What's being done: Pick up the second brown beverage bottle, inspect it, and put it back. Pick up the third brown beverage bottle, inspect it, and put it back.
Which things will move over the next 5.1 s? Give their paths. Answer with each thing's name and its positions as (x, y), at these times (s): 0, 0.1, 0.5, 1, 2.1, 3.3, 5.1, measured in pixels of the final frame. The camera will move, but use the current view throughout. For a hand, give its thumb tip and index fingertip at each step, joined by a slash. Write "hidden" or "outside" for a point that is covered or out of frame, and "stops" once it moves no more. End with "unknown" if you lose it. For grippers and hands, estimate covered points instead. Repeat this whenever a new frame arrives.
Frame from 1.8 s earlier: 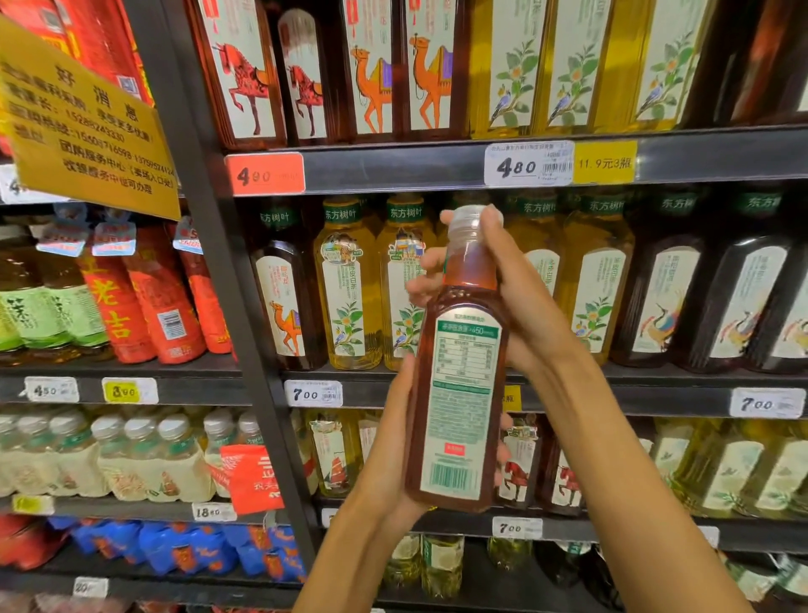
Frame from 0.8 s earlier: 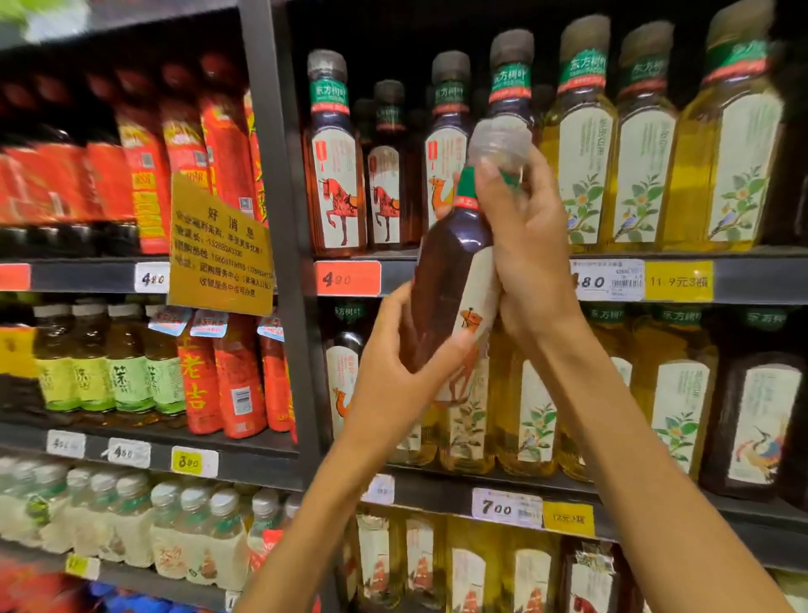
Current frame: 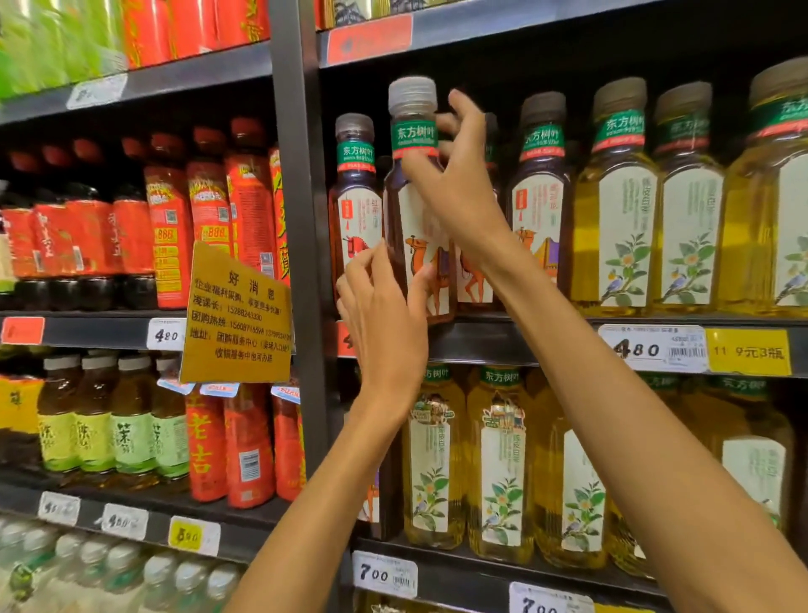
brown tea bottle with camel label: (477, 246) (477, 246) (477, 246) (477, 246) (478, 208) (546, 555) (554, 592)
left hand: (424, 262)/(388, 238) (425, 260)/(377, 232) (423, 270)/(384, 231) (424, 273)/(401, 228) (490, 284)/(439, 229) (505, 531)/(567, 538) (546, 608)/outside
right hand: (407, 158)/(450, 104) (402, 169)/(434, 125) (410, 182)/(439, 162) (455, 140)/(475, 104) (474, 110)/(511, 60) (520, 367)/(505, 363) (556, 417)/(530, 406)

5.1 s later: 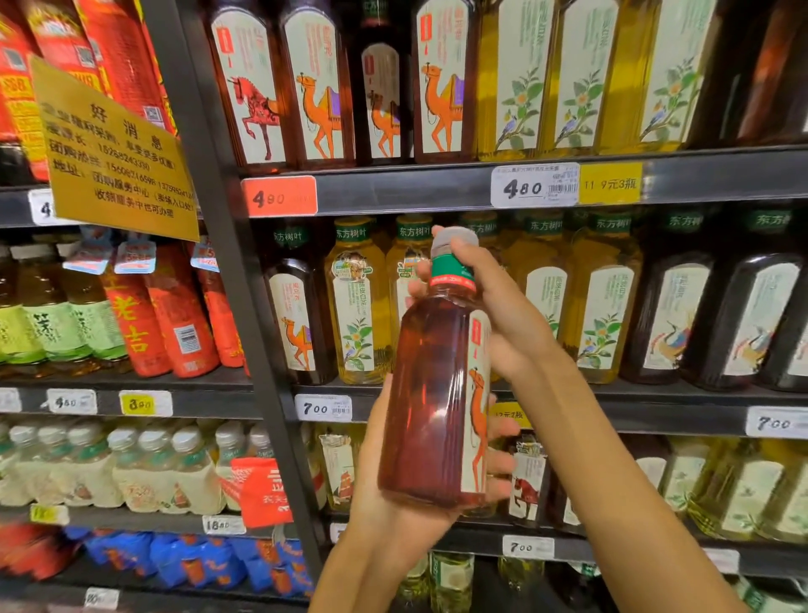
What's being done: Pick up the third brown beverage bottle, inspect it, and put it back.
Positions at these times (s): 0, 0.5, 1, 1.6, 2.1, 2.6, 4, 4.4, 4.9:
brown tea bottle with camel label: (441, 379) (448, 380) (455, 375) (452, 356) (451, 365) (452, 365) (451, 350) (454, 342) (460, 350)
left hand: (426, 381)/(508, 406) (418, 367)/(509, 380) (424, 382)/(499, 379) (481, 435)/(459, 372) (459, 423)/(439, 341) (457, 456)/(429, 363) (427, 346)/(483, 346) (423, 342)/(468, 336) (421, 325)/(470, 316)
right hand: (443, 244)/(425, 241) (447, 267)/(445, 287) (446, 251)/(436, 270) (441, 253)/(435, 242) (426, 367)/(431, 312) (441, 310)/(439, 256) (454, 181)/(411, 200) (444, 169)/(435, 180) (466, 178)/(444, 195)

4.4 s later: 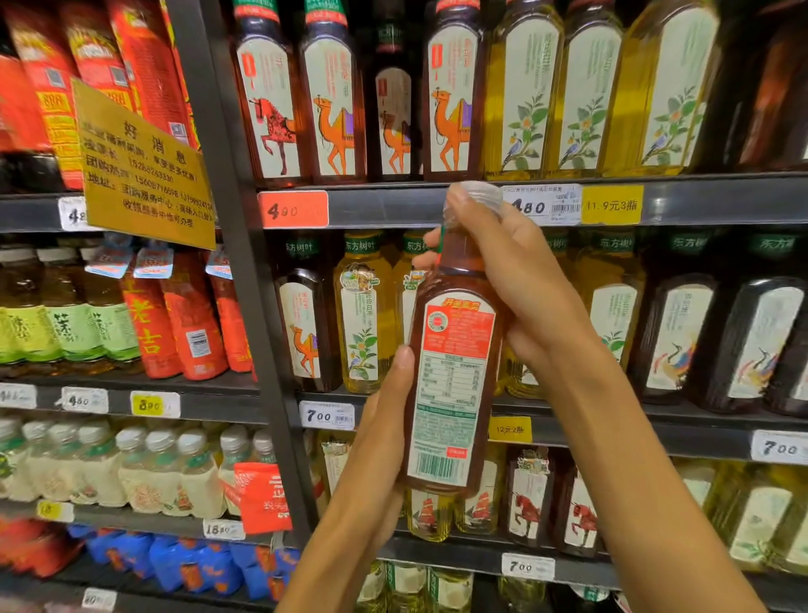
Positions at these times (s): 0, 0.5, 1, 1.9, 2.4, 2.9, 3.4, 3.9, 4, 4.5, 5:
brown tea bottle with camel label: (454, 354) (460, 362) (453, 377) (443, 377) (453, 376) (456, 378) (454, 379) (444, 372) (447, 373) (445, 345) (452, 344)
left hand: (424, 352)/(468, 348) (423, 337)/(471, 330) (415, 359)/(478, 382) (411, 371)/(480, 399) (420, 382)/(477, 381) (425, 377)/(475, 379) (407, 369)/(490, 375) (431, 377)/(466, 362) (431, 378)/(463, 367) (434, 367)/(456, 366) (461, 401)/(465, 371)
right hand: (449, 189)/(441, 199) (470, 198)/(449, 213) (437, 224)/(422, 242) (462, 206)/(419, 215) (448, 228)/(425, 234) (458, 237)/(426, 237) (428, 233)/(413, 251) (420, 236)/(408, 243) (410, 242)/(410, 246) (456, 212)/(439, 221) (458, 217)/(439, 234)

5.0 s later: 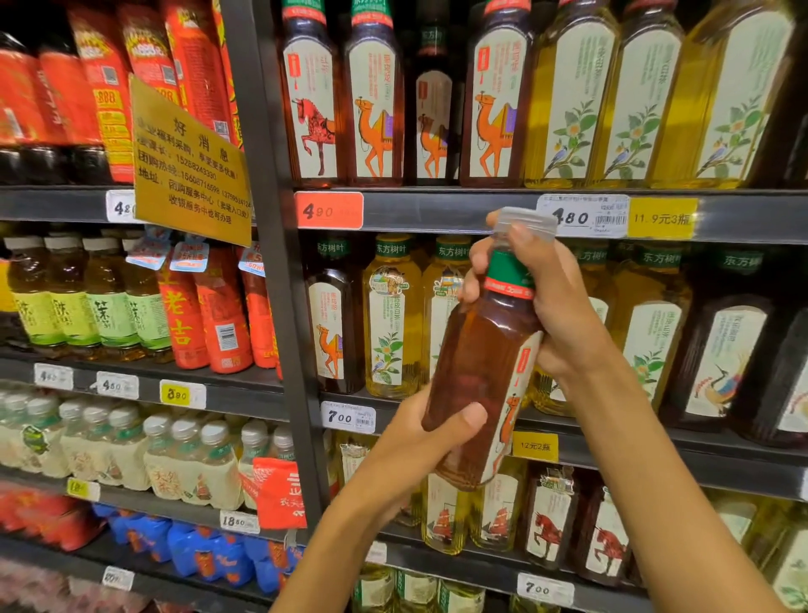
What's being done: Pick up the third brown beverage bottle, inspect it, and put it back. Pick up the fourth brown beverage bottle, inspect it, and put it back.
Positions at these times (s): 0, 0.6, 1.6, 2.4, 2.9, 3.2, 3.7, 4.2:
brown tea bottle with camel label: (487, 356) (473, 261) (441, 61) (436, 79) stops
brown tea bottle with camel label: (497, 85) (497, 85) (497, 85) (497, 85) (497, 85) (503, 81) (501, 49) (526, 186)
left hand: (496, 417)/(497, 385) (482, 317)/(443, 274) (447, 154)/(420, 108) (441, 164)/(404, 103) (435, 161)/(400, 95) (442, 164)/(416, 89) (464, 161)/(445, 119) (543, 294)/(521, 234)
right hand: (500, 225)/(479, 242) (480, 152)/(474, 153) outside (421, 16)/outside outside outside outside (524, 41)/(507, 57)

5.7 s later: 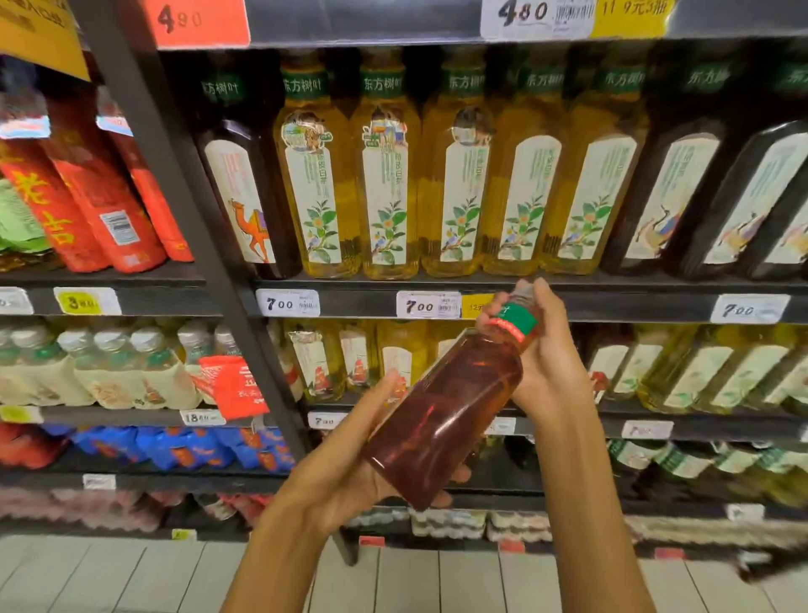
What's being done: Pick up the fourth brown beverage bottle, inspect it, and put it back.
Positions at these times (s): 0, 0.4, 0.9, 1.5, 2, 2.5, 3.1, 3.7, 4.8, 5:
brown tea bottle with camel label: (454, 401) (446, 401) (442, 382) (452, 385) (450, 382) (448, 391) (460, 379) (462, 382) (468, 368) (467, 366)
left hand: (404, 347)/(460, 378) (430, 408)/(481, 423) (397, 388)/(454, 399) (406, 387)/(462, 393) (400, 395)/(446, 387) (405, 382)/(454, 387) (453, 389)/(507, 386) (462, 418)/(495, 402) (466, 449)/(457, 354) (471, 432)/(472, 366)
right hand: (527, 275)/(510, 286) (522, 274)/(495, 284) (525, 262)/(477, 262) (512, 261)/(466, 256) (486, 263)/(461, 261) (478, 262)/(450, 262) (466, 272)/(440, 286) (477, 262)/(442, 283) (500, 297)/(469, 234) (528, 217)/(463, 222)

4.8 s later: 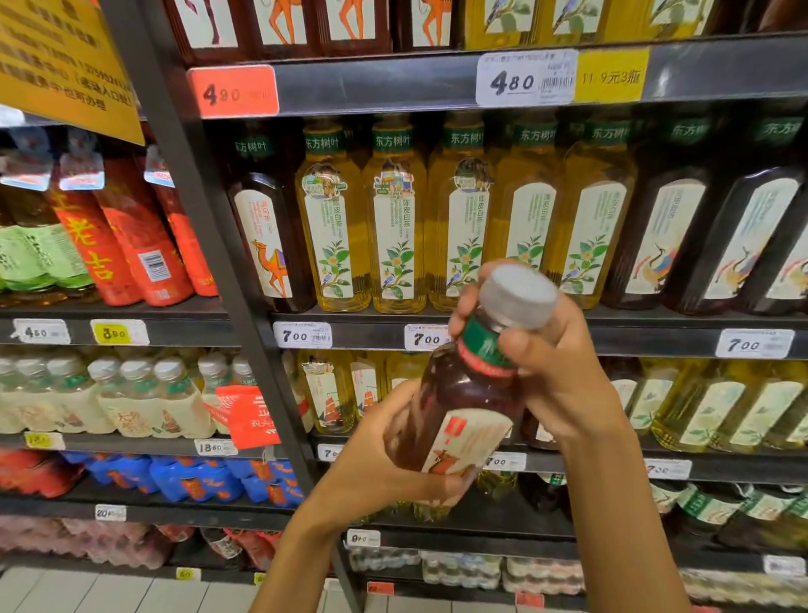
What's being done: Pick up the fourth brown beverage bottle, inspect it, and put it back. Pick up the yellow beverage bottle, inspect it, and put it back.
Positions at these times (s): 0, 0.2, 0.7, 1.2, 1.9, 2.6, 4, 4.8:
brown tea bottle with camel label: (470, 398) (468, 396) (455, 368) (446, 340) (446, 288) outside outside outside
yellow tea bottle with bird and flower label: (502, 18) (502, 18) (502, 18) (502, 18) (502, 18) (502, 18) (502, 18) outside
left hand: (468, 477)/(459, 384) (469, 458)/(472, 395) (429, 354)/(478, 376) (406, 326)/(478, 348) (418, 309)/(454, 306) (472, 76)/(431, 19) outside (500, 11)/outside
right hand: (489, 330)/(464, 274) (515, 260)/(461, 262) (498, 199)/(449, 214) (459, 188)/(442, 190) (463, 132)/(437, 143) outside outside outside

